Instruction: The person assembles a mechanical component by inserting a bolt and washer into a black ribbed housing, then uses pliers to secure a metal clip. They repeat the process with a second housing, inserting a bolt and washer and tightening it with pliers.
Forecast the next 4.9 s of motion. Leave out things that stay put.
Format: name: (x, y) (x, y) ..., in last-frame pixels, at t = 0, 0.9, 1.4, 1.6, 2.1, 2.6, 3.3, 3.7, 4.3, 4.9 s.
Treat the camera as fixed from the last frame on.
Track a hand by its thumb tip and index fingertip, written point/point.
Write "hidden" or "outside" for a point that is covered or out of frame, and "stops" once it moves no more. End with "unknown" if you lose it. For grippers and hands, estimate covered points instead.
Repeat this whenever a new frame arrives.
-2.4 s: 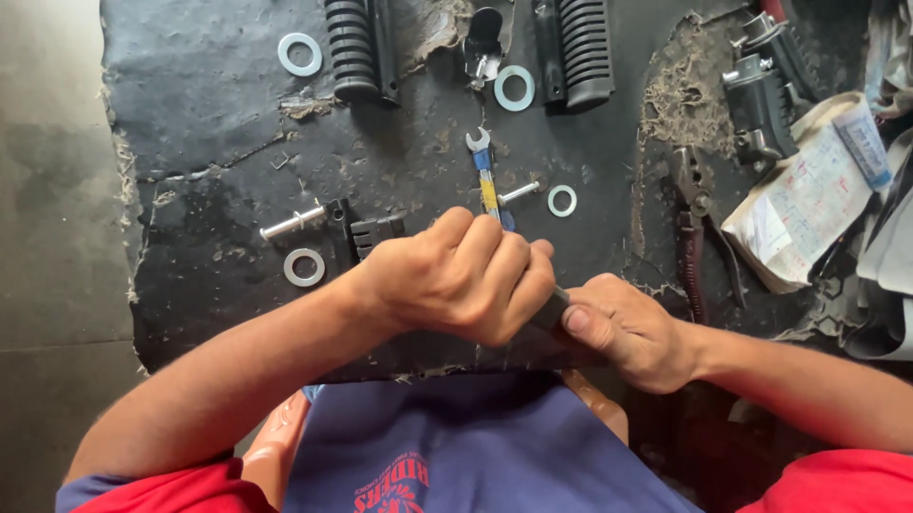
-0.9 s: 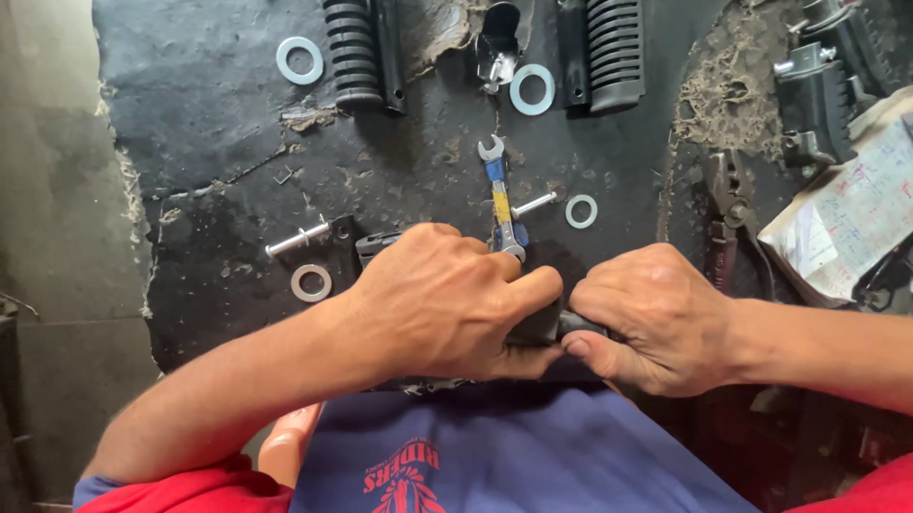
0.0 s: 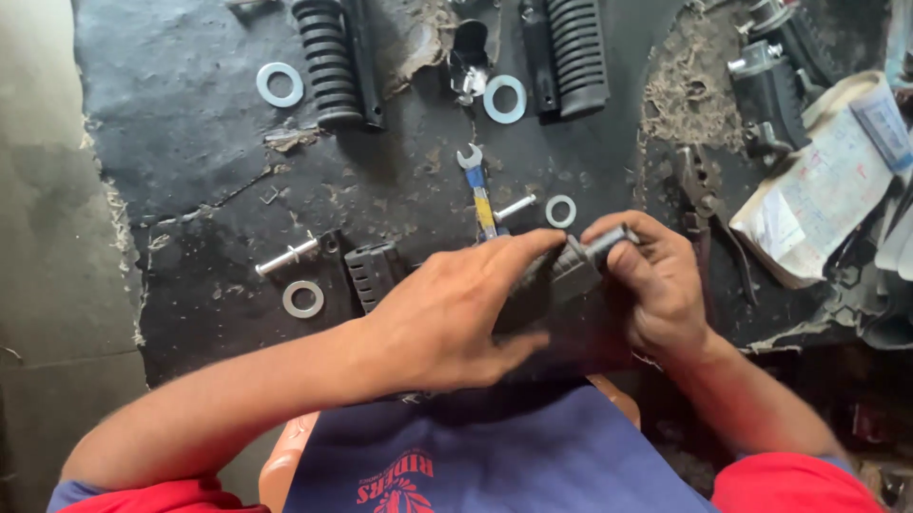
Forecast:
dark ribbed rubber footrest sleeve: (549, 285) (552, 320) (539, 310) (545, 321) (565, 340) (554, 355) (556, 372) (526, 345) (537, 368) (526, 317)
black metal footrest tube with flanged end: (599, 245) (553, 302) (522, 242) (540, 242) (574, 251) (559, 254) (566, 275) (579, 291) (579, 355) (560, 303)
left hand: (541, 342)/(558, 232) (572, 339)/(574, 290) (545, 262)/(539, 238) (554, 286)/(561, 242) (544, 430)/(597, 278) (538, 412)/(578, 283) (532, 429)/(578, 293) (509, 428)/(569, 279) (541, 402)/(542, 329) (521, 340)/(520, 280)
right hand: (609, 256)/(586, 241) (525, 326)/(550, 270) (561, 332)/(524, 295) (563, 339)/(527, 298) (599, 349)/(542, 290) (585, 415)/(567, 277) (546, 457)/(588, 290) (584, 301)/(564, 257) (573, 392)/(589, 349) (568, 329)/(571, 292)

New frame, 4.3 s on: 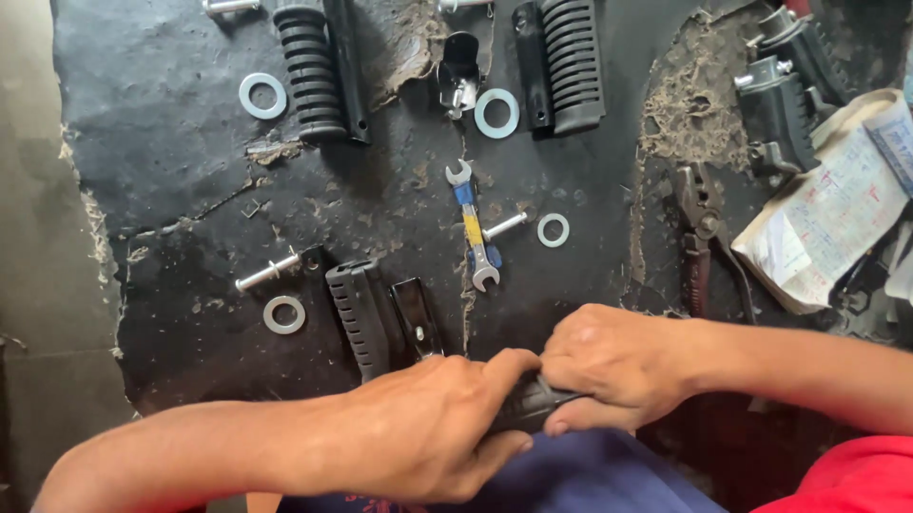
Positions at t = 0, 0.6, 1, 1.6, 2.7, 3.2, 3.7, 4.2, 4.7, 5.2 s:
dark ribbed rubber footrest sleeve: (521, 406) (512, 351) (505, 333) (508, 323) (357, 230) (435, 279) (430, 262) (353, 216) (472, 352) (456, 338)
black metal footrest tube with flanged end: (565, 396) (549, 339) (539, 321) (539, 314) (399, 166) (500, 249) (485, 233) (372, 163) (506, 328) (472, 298)
silver clevis pin bolt: (505, 225) (505, 225) (505, 225) (505, 225) (505, 225) (515, 279) (527, 284) (532, 283) (534, 320) (527, 303)
left hand: (518, 449)/(526, 368) (502, 381)/(507, 315) (492, 367)/(500, 302) (504, 327)/(474, 282) (422, 244)/(362, 192) (483, 294)/(429, 236) (464, 284)/(430, 220) (394, 209)/(341, 153) (503, 367)/(497, 319) (501, 339)/(473, 320)
right hand: (559, 432)/(579, 386) (557, 364)/(564, 324) (546, 352)/(555, 308) (544, 349)/(559, 312) (535, 169)/(526, 149) (516, 308)/(508, 277) (537, 298)/(533, 282) (563, 295)/(551, 281) (552, 342)/(565, 286) (544, 300)/(551, 272)

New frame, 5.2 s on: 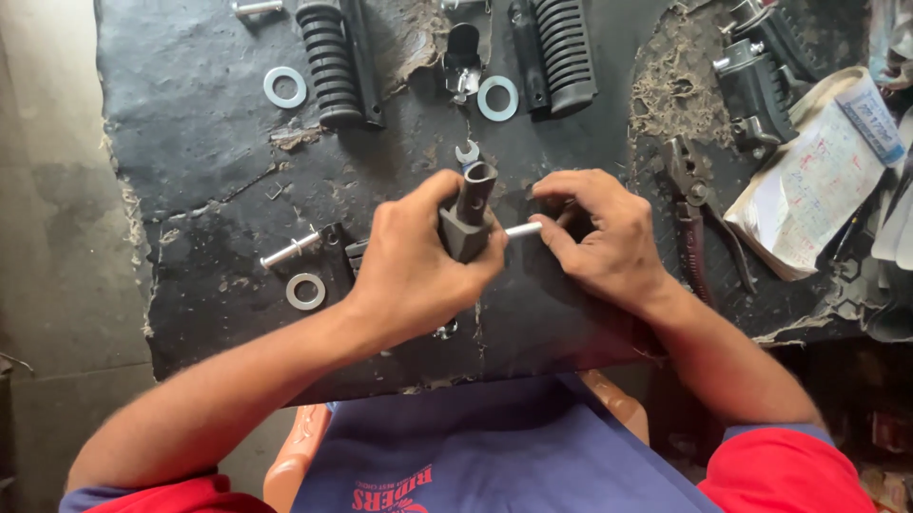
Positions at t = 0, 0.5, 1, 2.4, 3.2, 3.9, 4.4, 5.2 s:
dark ribbed rubber footrest sleeve: (462, 232) (491, 267) (504, 289) hidden (527, 312) (532, 314) (534, 315) (534, 252)
black metal footrest tube with flanged end: (475, 192) (507, 233) (529, 258) (546, 265) (559, 302) (569, 312) (573, 314) (551, 253)
silver clevis pin bolt: (524, 229) (577, 225) (567, 295) (580, 289) (560, 293) hidden hidden hidden
left hand: (503, 229)/(477, 215) (538, 280)/(503, 254) (531, 301)/(501, 260) (512, 307)/(512, 260) (526, 332)/(525, 286) (530, 337)/(482, 309) (514, 311)/(479, 301) (484, 224)/(468, 247)
right hand: (539, 219)/(543, 189) (604, 227)/(581, 224) (577, 308)/(582, 263) (578, 300)/(592, 292) (551, 326)/(542, 267) (558, 336)/(556, 284) (558, 334)/(595, 289) (558, 286)/(573, 247)

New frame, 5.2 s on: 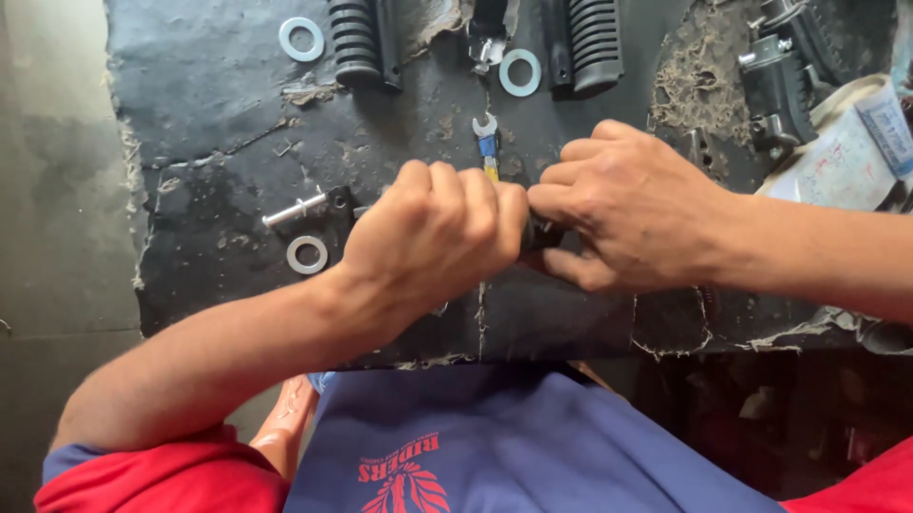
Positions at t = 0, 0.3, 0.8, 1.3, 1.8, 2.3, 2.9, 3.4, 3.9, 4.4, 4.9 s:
dark ribbed rubber footrest sleeve: (531, 231) (527, 220) (524, 211) (574, 277) (559, 273) (552, 264) (512, 228) (529, 217) (506, 201) (559, 294) (573, 302)
black metal footrest tube with flanged end: (548, 232) (549, 222) (573, 216) (543, 225) (544, 234) (526, 224) (576, 282) (600, 232) (513, 196) (594, 298) (598, 309)
silver clevis pin bolt: hidden hidden hidden hidden hidden hidden hidden (593, 216) (562, 195) stops
left hand: (481, 199)/(464, 221) (479, 187)/(463, 201) (471, 187)/(467, 186) (541, 291)/(539, 208) (537, 303)/(550, 202) (525, 288)/(549, 204) (509, 252)/(526, 183) (515, 243)/(495, 199) (528, 236)/(506, 146) (593, 347)/(610, 280) (604, 349)/(627, 307)
right hand: (552, 267)/(570, 228) (554, 247)/(573, 213) (569, 250)/(572, 196) (624, 322)/(600, 335) (594, 326)/(566, 331) (587, 320)/(556, 280) (531, 274)/(558, 238) (576, 243)/(562, 238) (595, 221)/(605, 203) (534, 318)/(544, 256) (542, 268)/(537, 249)

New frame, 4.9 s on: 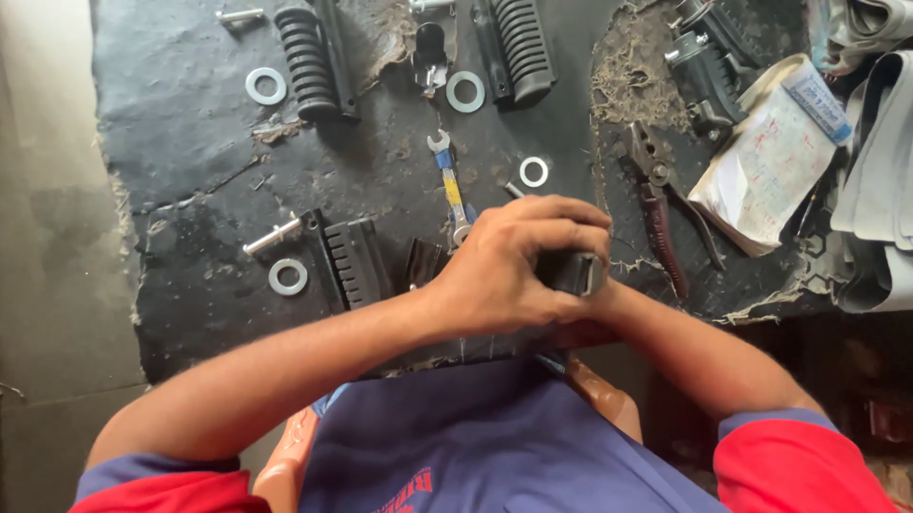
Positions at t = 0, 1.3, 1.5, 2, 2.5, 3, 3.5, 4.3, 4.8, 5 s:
dark ribbed rubber footrest sleeve: (564, 271) (553, 192) (575, 185) (647, 150) (652, 184) (662, 185) (636, 127) (614, 160) (609, 155) (619, 154)
black metal footrest tube with flanged end: (588, 274) (523, 142) (518, 148) (442, 67) (512, 153) (522, 171) (567, 202) (568, 237) stops
silver clevis pin bolt: (514, 191) (514, 191) (514, 191) (514, 191) (514, 191) (514, 191) (514, 191) (514, 191) (546, 170) (559, 174)
left hand: (589, 294)/(602, 249) (537, 139)/(517, 137) (505, 115)/(498, 124) (349, 19)/(371, 28) (453, 78)/(461, 85) (475, 108)/(478, 111) (546, 283)/(516, 261) (505, 218)/(496, 209) (506, 230)/(500, 221) (506, 230)/(500, 221)
right hand: (534, 253)/(528, 238) (531, 221)/(527, 193) (554, 224)/(549, 202) (631, 176)/(615, 153) (689, 222)/(619, 201) (690, 226)/(623, 194) (608, 154)/(608, 117) (572, 174)/(585, 157) (561, 179)/(573, 167) (571, 185)/(578, 161)

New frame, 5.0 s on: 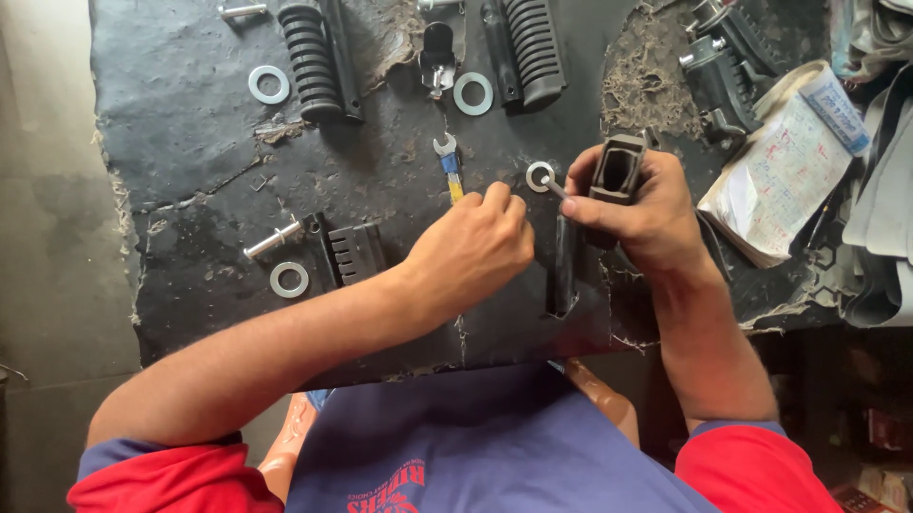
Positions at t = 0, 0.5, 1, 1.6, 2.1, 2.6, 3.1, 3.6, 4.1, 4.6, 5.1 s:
dark ribbed rubber footrest sleeve: (616, 178) (615, 182) (645, 183) (602, 217) (597, 230) (585, 249) (581, 255) (595, 234) (594, 253) (589, 241) (589, 244)
silver clevis pin bolt: (556, 188) (557, 196) (573, 187) (544, 216) (542, 227) (541, 230) (543, 229) (543, 237) (536, 251) (534, 235) (540, 230)
small wire cotter pin: hidden hidden hidden (539, 210) (527, 211) (522, 214) (524, 223) (526, 231) (538, 237) (530, 226) hidden
left hand: (499, 246)/(494, 237) (507, 221)/(513, 199) (509, 206)/(520, 182) (524, 206)/(512, 185) (515, 206)/(473, 196) (513, 207)/(462, 203) (527, 216)/(499, 219) (518, 233)/(525, 182) (521, 252)/(530, 211) (527, 235)/(526, 208) (525, 228)/(522, 218)
right hand: (565, 207)/(574, 182) (565, 216)/(571, 176) (580, 200)/(595, 174) (543, 226)/(551, 205) (536, 233)/(550, 213) (530, 229)/(547, 208) (528, 230)/(545, 213) (535, 245)/(549, 226) (536, 267)/(543, 240) (533, 253)/(540, 210) (532, 250)/(546, 220)

